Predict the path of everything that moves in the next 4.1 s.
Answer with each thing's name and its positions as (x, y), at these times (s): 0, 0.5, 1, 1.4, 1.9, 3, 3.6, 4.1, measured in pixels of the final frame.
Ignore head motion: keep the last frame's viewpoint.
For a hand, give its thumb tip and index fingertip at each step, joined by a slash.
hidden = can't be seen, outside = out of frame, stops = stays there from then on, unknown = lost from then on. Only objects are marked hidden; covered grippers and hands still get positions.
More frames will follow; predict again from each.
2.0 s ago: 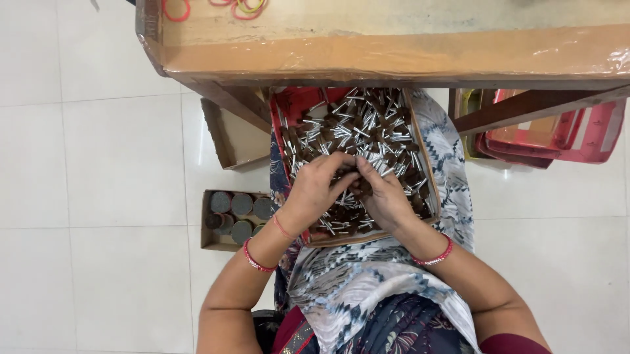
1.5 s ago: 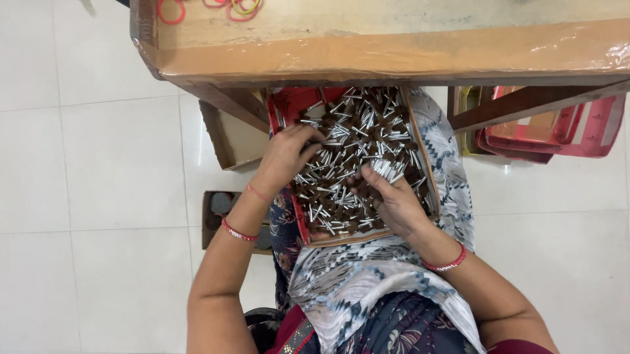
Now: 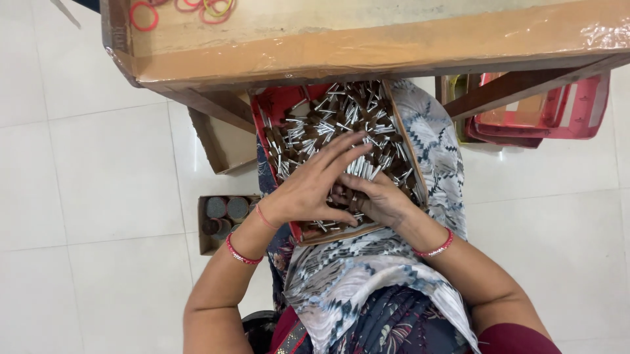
left hand: (356, 220)/(370, 145) (333, 183)/(336, 148) (275, 144)/(279, 136) (318, 153)/(315, 143) (350, 204)/(348, 138) (288, 122)/(286, 112) (352, 198)/(331, 138) (293, 133)/(293, 117)
right hand: (350, 175)/(340, 172) (347, 184)/(344, 184) (354, 178)/(352, 182) (339, 169)/(336, 162) (341, 172)/(336, 171) (348, 171)/(343, 173) (342, 175)/(337, 170) (350, 172)/(346, 170)

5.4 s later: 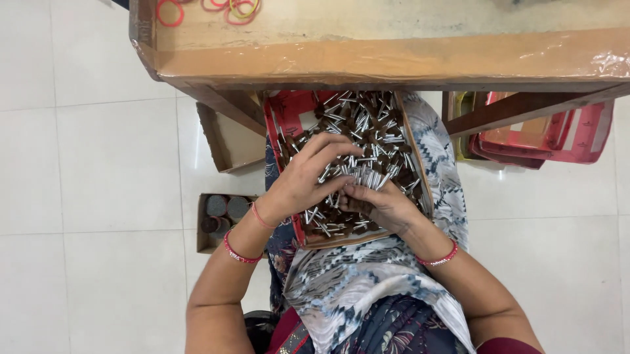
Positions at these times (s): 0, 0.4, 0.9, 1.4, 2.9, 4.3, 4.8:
bundle of small metal-handled brown brushes: (364, 184) (364, 203) (382, 177) (377, 180) (373, 166) (373, 166) (367, 172)
left hand: (350, 185)/(360, 153) (365, 224)/(380, 183) (322, 140)/(321, 133) (313, 142)/(308, 135) (353, 173)/(348, 158) (356, 183)/(345, 171) (347, 168)/(349, 157)
right hand: (355, 189)/(347, 183) (355, 201)/(351, 191) (369, 174)/(365, 170) (365, 177)/(361, 175) (360, 166)/(358, 157) (362, 164)/(359, 156) (353, 182)/(350, 169)

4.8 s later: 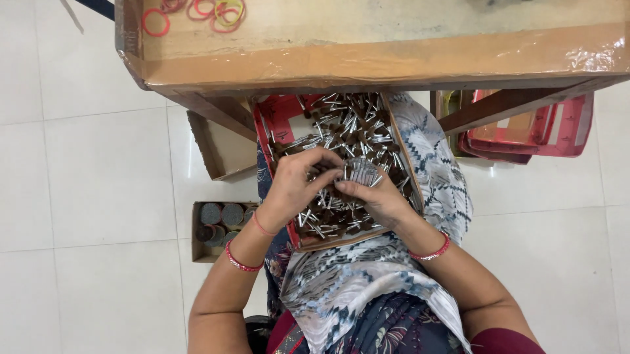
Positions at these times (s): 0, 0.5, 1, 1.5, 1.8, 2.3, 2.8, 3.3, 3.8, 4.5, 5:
bundle of small metal-handled brown brushes: (358, 175) (355, 180) (360, 195) (368, 182) (365, 179) (356, 169) (372, 167) (371, 168) (365, 186) (372, 178) (361, 193)
left hand: (337, 172)/(338, 161) (341, 177)/(346, 161) (357, 225)/(373, 172) (299, 153)/(286, 142) (301, 166)/(291, 149) (333, 180)/(331, 167) (325, 175)/(321, 163) (350, 174)/(356, 148) (362, 211)/(377, 166) (312, 161)/(311, 147) (354, 217)/(370, 163)
right hand: (344, 185)/(341, 173) (340, 194)/(339, 175) (341, 203)/(337, 181) (354, 191)/(353, 183) (352, 185)/(351, 178) (347, 175)/(345, 167) (362, 164)/(356, 159) (361, 165)/(357, 158) (352, 192)/(349, 176) (355, 183)/(356, 173) (350, 202)/(348, 179)

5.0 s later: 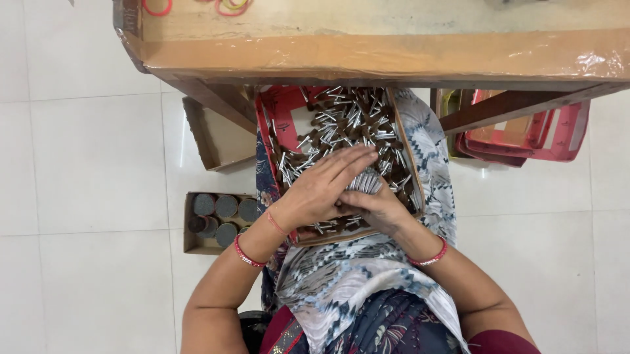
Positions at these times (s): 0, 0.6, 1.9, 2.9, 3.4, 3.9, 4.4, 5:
bundle of small metal-handled brown brushes: (361, 185) (378, 176) (373, 159) (369, 195) (379, 166) (383, 157) (383, 162) (403, 158)
left hand: (354, 208)/(374, 154) (311, 128)/(307, 115) (342, 173)/(336, 161) (365, 216)/(386, 181) (316, 103)/(301, 91) (338, 112)/(340, 104) (318, 112)/(321, 99) (360, 132)/(341, 118)
right hand: (349, 193)/(347, 170) (362, 183)/(361, 172) (362, 160)/(358, 154) (352, 201)/(348, 179) (363, 170)/(361, 163) (372, 156)/(367, 153) (373, 162)/(367, 159) (388, 158)/(387, 152)

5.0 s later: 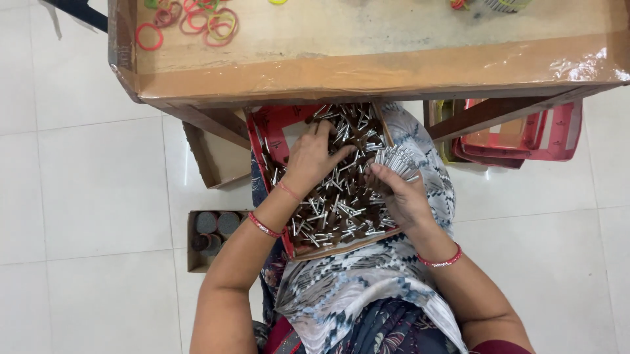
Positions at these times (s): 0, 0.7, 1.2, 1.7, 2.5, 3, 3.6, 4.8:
bundle of small metal-handled brown brushes: (392, 168) (374, 164) (370, 168) (363, 198) (376, 167) (371, 173) (355, 173) (357, 189)
left hand: (349, 144)/(330, 133) (344, 187)/(346, 175) (345, 178)/(348, 164) (355, 220)/(375, 184) (327, 145)/(327, 131) (323, 128)/(316, 115) (335, 180)/(338, 172) (351, 216)/(373, 164)
right hand: (378, 169)/(376, 163) (364, 166)/(359, 163) (360, 173)/(357, 163) (348, 205)/(344, 181) (363, 171)/(363, 162) (360, 178)/(354, 175) (350, 170)/(343, 170) (341, 201)/(338, 180)

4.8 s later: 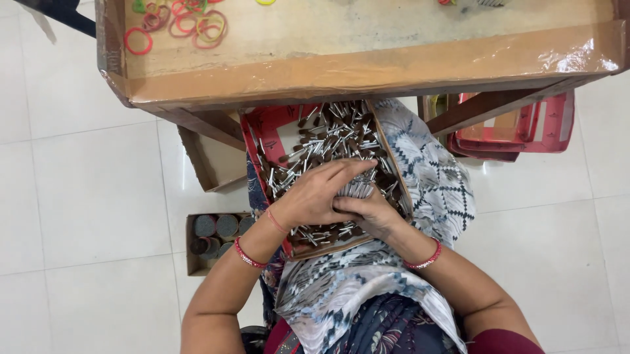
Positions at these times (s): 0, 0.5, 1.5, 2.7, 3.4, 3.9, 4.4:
bundle of small metal-handled brown brushes: (355, 189) (359, 186) (373, 174) (381, 167) (387, 166) (372, 162) (366, 174)
left hand: (350, 216)/(370, 163) (350, 201)/(359, 158) (323, 132)/(322, 126) (349, 121)/(330, 106) (335, 123)/(330, 104) (351, 181)/(348, 163) (366, 203)/(359, 134)
right hand: (340, 201)/(337, 180) (348, 204)/(344, 185) (360, 181)/(360, 169) (362, 174)/(366, 162) (371, 169)/(373, 160) (360, 166)/(364, 151) (355, 186)/(353, 166)

